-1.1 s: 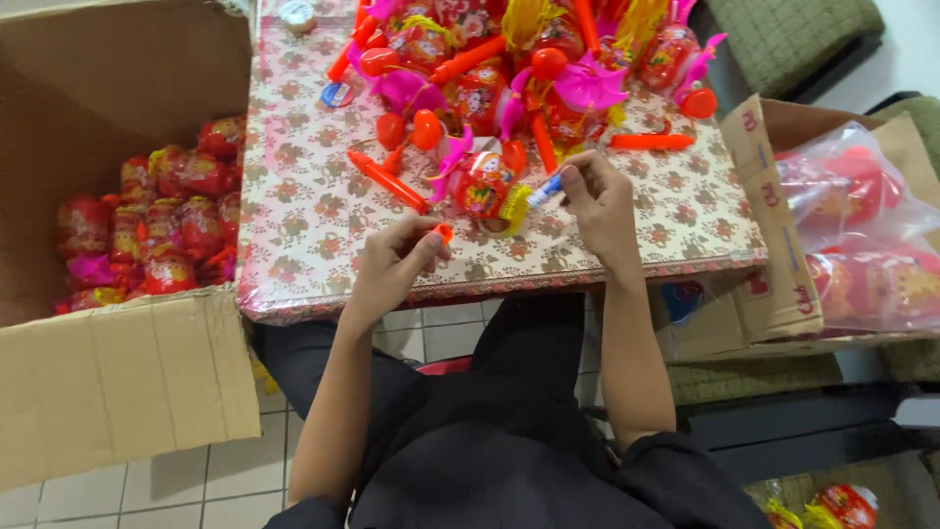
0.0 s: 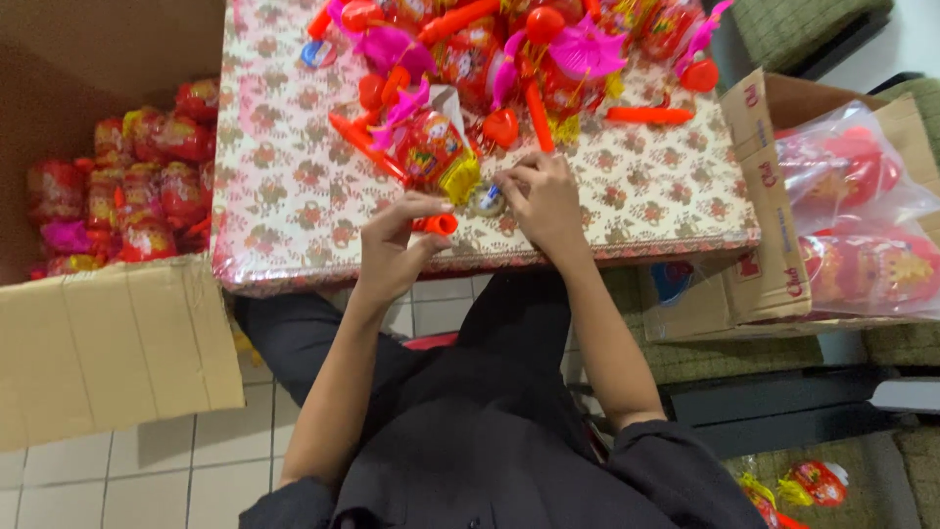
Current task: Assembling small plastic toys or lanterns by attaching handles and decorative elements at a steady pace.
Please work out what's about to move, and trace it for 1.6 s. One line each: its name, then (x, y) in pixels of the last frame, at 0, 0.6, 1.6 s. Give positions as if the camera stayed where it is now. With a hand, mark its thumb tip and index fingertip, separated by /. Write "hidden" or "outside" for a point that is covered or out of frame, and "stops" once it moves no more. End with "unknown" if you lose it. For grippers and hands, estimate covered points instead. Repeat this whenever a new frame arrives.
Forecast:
red tubular lantern handle: (433, 225) hidden (389, 202)
left hand: (455, 239)/(450, 207) (432, 189)/(446, 190) (390, 201)/(405, 175)
right hand: (499, 179)/(506, 181) (473, 196)/(460, 190) (499, 174)/(504, 177)

